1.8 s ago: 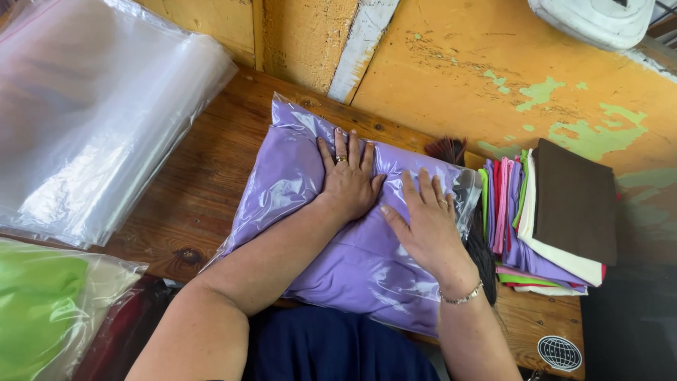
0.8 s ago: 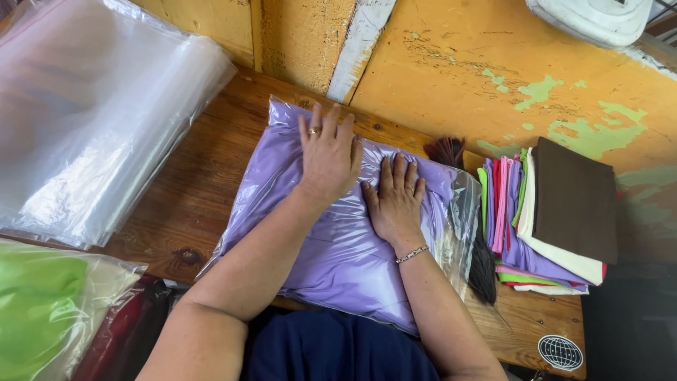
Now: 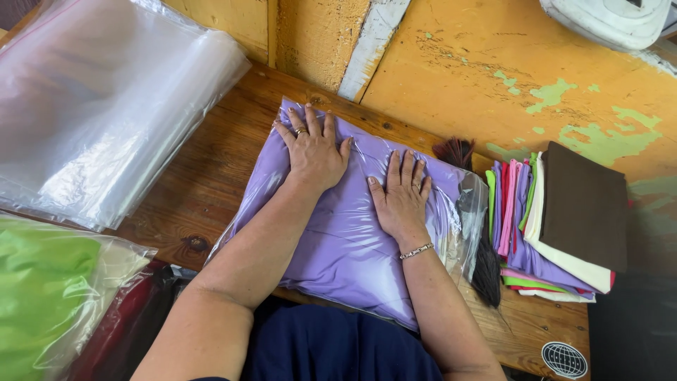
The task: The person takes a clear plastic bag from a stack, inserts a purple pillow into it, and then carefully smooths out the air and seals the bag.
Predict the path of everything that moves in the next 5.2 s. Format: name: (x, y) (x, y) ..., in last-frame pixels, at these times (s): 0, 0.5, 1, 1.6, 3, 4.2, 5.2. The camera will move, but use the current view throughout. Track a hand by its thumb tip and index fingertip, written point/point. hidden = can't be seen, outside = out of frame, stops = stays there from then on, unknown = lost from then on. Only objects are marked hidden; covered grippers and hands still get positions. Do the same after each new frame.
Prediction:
left hand: (350, 139)/(327, 113) (349, 143)/(327, 114) (349, 140)/(327, 114) (367, 150)/(329, 111) (393, 181)/(385, 143) (389, 182)/(384, 149) (389, 176)/(384, 145)
right hand: (369, 179)/(395, 154) (368, 183)/(395, 157) (368, 180)/(395, 155) (385, 186)/(403, 162) (356, 266)/(379, 214) (366, 217)/(392, 188) (358, 213)/(390, 184)

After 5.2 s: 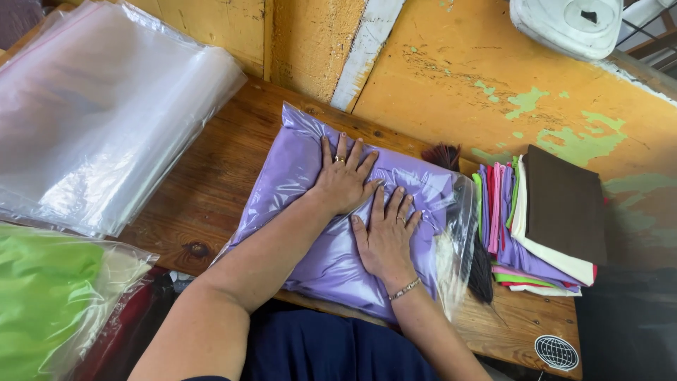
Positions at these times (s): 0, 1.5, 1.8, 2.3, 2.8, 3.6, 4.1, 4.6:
clear plastic bag with purple pillow: (347, 217) (342, 218) (306, 211) (302, 206) (301, 204) (295, 205) (289, 206) (297, 203)
left hand: (380, 182)/(374, 154) (379, 188)/(372, 157) (352, 164)/(340, 135) (405, 200)/(407, 159) (414, 186)/(408, 166) (404, 195)/(403, 166) (408, 194)/(401, 162) (420, 163)/(420, 152)
right hand: (353, 218)/(382, 189) (386, 250)/(405, 218) (359, 238)/(379, 208) (343, 235)/(374, 201) (342, 238)/(372, 203) (428, 190)/(434, 191) (425, 192)/(423, 195) (420, 191)/(422, 192)

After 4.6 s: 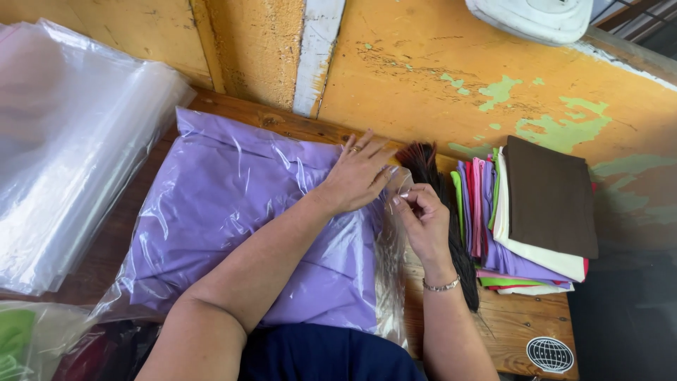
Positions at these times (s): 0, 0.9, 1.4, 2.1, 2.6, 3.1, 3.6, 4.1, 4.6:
left hand: (393, 169)/(392, 156) (383, 159)/(380, 162) (386, 163)/(386, 161) (394, 173)/(394, 169) (395, 178)/(393, 177) (402, 188)/(399, 186) stops
right hand: (395, 199)/(398, 199) (388, 201)/(390, 199) (391, 210)/(393, 212) (395, 198)/(397, 206) (392, 193)/(407, 181) (400, 192)/(404, 189) (397, 194)/(399, 191) (398, 196)/(399, 194) (392, 201)/(395, 197)

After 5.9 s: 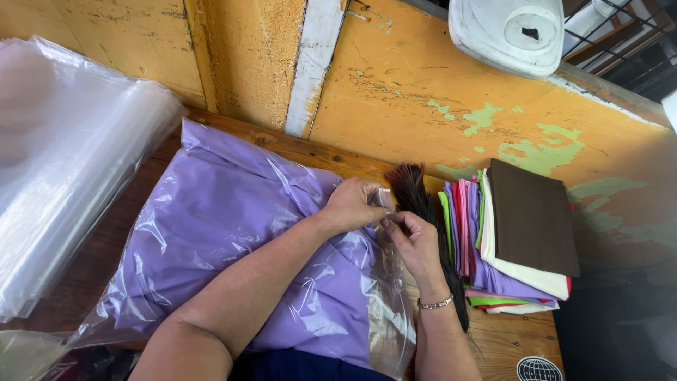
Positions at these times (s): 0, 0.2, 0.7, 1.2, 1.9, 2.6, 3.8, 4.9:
clear plastic bag with purple pillow: (254, 241) (255, 242) (256, 238) (253, 238) (254, 237) (249, 236) stops
left hand: (387, 214)/(386, 208) (386, 209)/(387, 199) (386, 213)/(385, 207) (382, 206)/(382, 200) (377, 195)/(376, 182) (372, 194)/(373, 170) (351, 167)/(353, 162) (364, 177)/(357, 168)
right hand: (383, 222)/(384, 224) (382, 221)/(380, 226) (387, 221)/(386, 227) (389, 227)/(386, 237) (384, 227)/(381, 237) (383, 238)/(385, 246) (383, 255)/(389, 267) (373, 236)/(373, 239)

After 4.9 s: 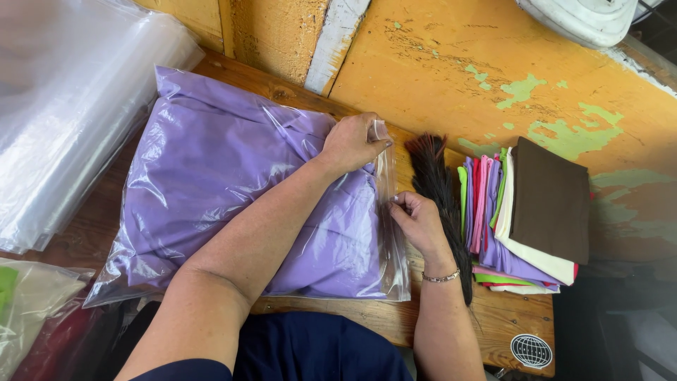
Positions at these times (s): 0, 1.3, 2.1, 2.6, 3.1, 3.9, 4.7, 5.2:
left hand: (386, 144)/(380, 134) (389, 148)/(380, 141) (388, 151)/(380, 144) (389, 152)/(380, 145) (390, 153)/(380, 146) (393, 158)/(381, 151) (394, 167)/(385, 156) (397, 172)/(395, 164)
right hand: (388, 205)/(387, 209) (388, 196)/(388, 200) (391, 193)/(391, 195) stops

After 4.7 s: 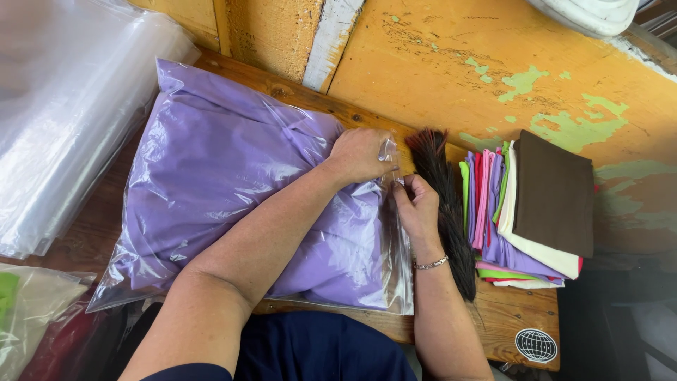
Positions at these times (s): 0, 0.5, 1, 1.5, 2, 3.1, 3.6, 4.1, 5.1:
left hand: (394, 163)/(385, 152) (397, 168)/(395, 161) (399, 177)/(390, 171) (396, 161)/(390, 159) (384, 149)/(374, 150) (387, 163)/(382, 154) stops
right hand: (393, 183)/(393, 184) (393, 184)/(392, 187) (394, 182)/(392, 189) (397, 196)/(395, 207) (394, 225)/(402, 233) (389, 204)/(389, 209) (387, 199)/(387, 197) (389, 196)/(390, 199) (389, 197)/(387, 203)

